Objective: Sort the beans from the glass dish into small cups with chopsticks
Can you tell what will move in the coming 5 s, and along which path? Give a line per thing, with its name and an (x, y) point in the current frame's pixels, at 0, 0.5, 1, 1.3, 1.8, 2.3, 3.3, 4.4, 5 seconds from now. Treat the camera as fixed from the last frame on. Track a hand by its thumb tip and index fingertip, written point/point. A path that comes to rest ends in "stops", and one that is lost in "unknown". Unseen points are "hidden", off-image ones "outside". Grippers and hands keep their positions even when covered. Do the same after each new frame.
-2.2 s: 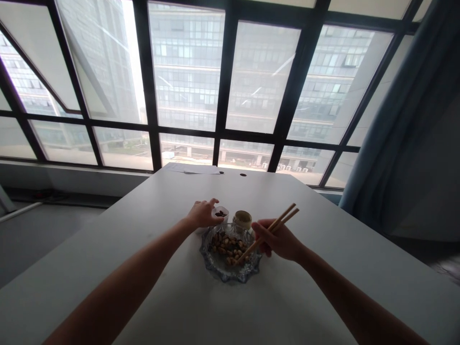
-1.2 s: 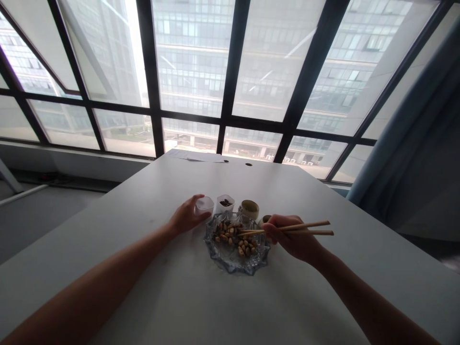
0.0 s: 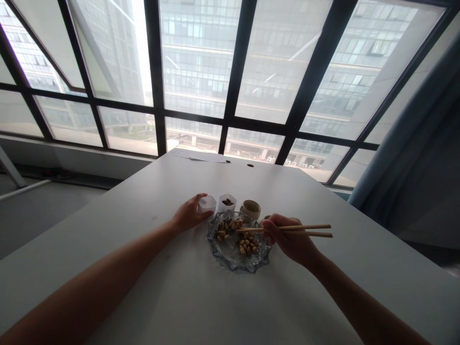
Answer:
pair of wooden chopsticks: (285, 230) (291, 227) (291, 227) (295, 215) (296, 215) (317, 208) (335, 211) (295, 220) (282, 234)
left hand: (212, 212)/(207, 196) (212, 212)/(208, 196) (211, 213)/(208, 196) (211, 213)/(208, 196) (205, 213)/(208, 190) (214, 204)/(206, 182) (278, 242)/(272, 215) (207, 202)/(203, 196) (211, 207)/(205, 196)
right hand: (263, 223)/(267, 237) (270, 217)/(272, 230) (271, 214)/(270, 228) (292, 197)/(284, 212) (290, 197)/(285, 211) (312, 189)/(302, 203) (333, 193)/(323, 209) (280, 209)/(276, 222) (261, 227)/(265, 242)

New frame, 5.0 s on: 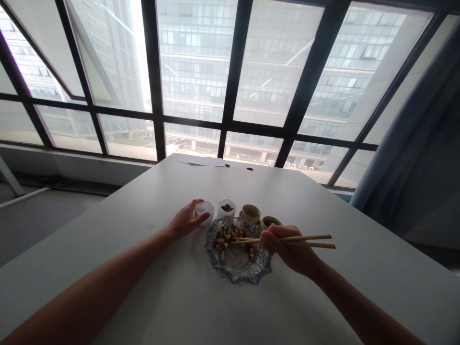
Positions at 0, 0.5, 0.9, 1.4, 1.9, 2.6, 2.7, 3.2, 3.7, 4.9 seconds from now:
pair of wooden chopsticks: (284, 241) (285, 246) (285, 242) (280, 231) (289, 238) (307, 261) (311, 271) (306, 256) (306, 256) (302, 229)
left hand: (210, 213)/(204, 202) (210, 213)/(204, 202) (210, 213)/(204, 202) (210, 213)/(204, 202) (210, 214)/(204, 202) (211, 222)/(202, 202) (210, 222)/(202, 203) (204, 222)/(202, 203) (206, 220)/(196, 195) (229, 213)/(235, 191)
right hand: (262, 234)/(266, 250) (259, 242)/(269, 258) (262, 233)/(267, 252) (274, 216)/(269, 230) (284, 218)/(277, 233) (304, 246)/(289, 250) (301, 260)/(287, 258) (305, 238)/(290, 249) (304, 238)/(288, 249) (294, 213)/(278, 220)

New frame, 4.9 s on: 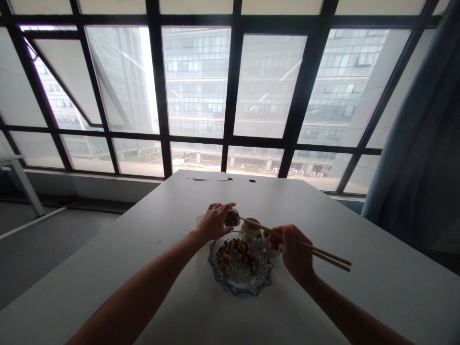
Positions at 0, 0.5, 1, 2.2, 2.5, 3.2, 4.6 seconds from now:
pair of wooden chopsticks: (295, 241) (285, 241) (285, 245) (274, 271) (272, 272) (270, 274) (302, 247)
left hand: (231, 227)/(236, 206) (233, 226)/(229, 204) (214, 223)/(208, 211) (210, 230)/(205, 215) (210, 230)/(204, 215) (211, 230)/(205, 214) (208, 234)/(205, 217)
right hand: (286, 227)/(274, 234) (271, 227)/(267, 244) (268, 233)/(265, 246) (256, 260)/(257, 276) (252, 264)/(255, 276) (250, 265)/(251, 276) (283, 233)/(282, 238)

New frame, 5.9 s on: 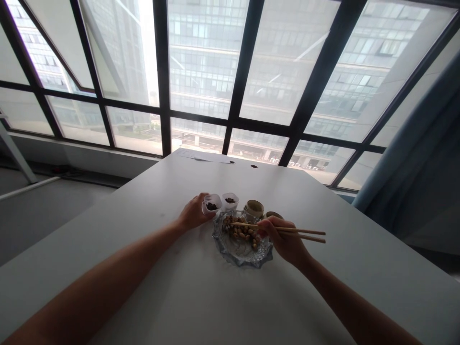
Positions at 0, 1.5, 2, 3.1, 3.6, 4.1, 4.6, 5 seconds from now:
pair of wooden chopsticks: (280, 230) (294, 226) (296, 229) (300, 220) (301, 211) (309, 215) (311, 213) (253, 205)
right hand: (262, 221)/(259, 232) (273, 217)/(273, 234) (273, 223)/(279, 240) (281, 211)/(281, 226) (294, 195)/(290, 209) (295, 202)/(289, 214) (301, 199)/(292, 211) (237, 197)/(236, 210)

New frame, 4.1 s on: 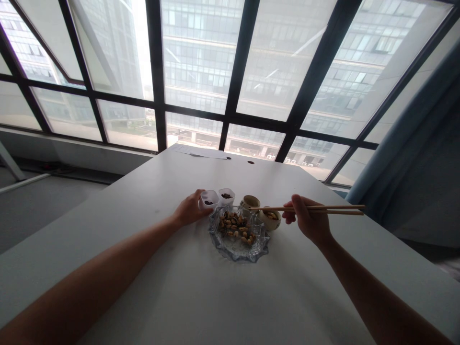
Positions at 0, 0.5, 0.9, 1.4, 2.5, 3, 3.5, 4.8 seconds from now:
pair of wooden chopsticks: (306, 209) (308, 207) (250, 200) (283, 211) (281, 219) (280, 221) (294, 229) (300, 236)
left hand: (212, 209)/(206, 193) (207, 209)/(208, 192) (210, 209)/(209, 193) (210, 210)/(208, 193) (210, 209)/(207, 192) (210, 209)/(207, 192) (210, 209)/(207, 193) (218, 199)/(211, 181)
right hand: (292, 196)/(286, 209) (298, 193)/(289, 206) (233, 192)/(233, 205) (263, 201)/(274, 223) (263, 213)/(266, 228) (261, 217)/(265, 231) (289, 215)/(284, 223) (295, 222)/(285, 230)

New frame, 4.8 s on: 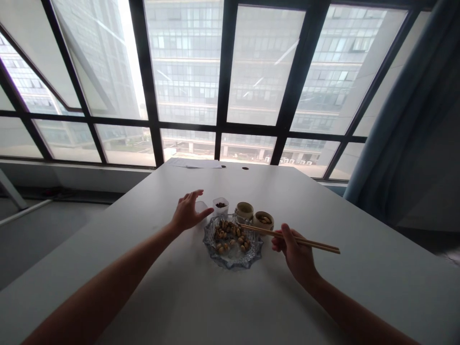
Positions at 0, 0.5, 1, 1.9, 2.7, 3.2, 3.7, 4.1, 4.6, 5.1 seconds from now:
pair of wooden chopsticks: (290, 238) (290, 236) (279, 213) (265, 214) (278, 224) (271, 232) (280, 223) (289, 238) (287, 258) (287, 260)
left hand: (212, 209)/(204, 192) (227, 208)/(222, 191) (227, 211)/(229, 190) (212, 204)/(207, 196) (204, 211)/(198, 201) (204, 211)/(198, 201) (204, 211)/(198, 201) (204, 211)/(198, 202) (204, 214)/(199, 201) (201, 218)/(197, 203)
right hand: (283, 224)/(276, 233) (285, 224)/(278, 233) (264, 203)/(262, 213) (249, 209)/(253, 225) (261, 217)/(262, 230) (252, 227)/(258, 242) (272, 212)/(268, 222) (287, 226)/(277, 234) (274, 250)/(269, 252) (273, 254)/(268, 255)

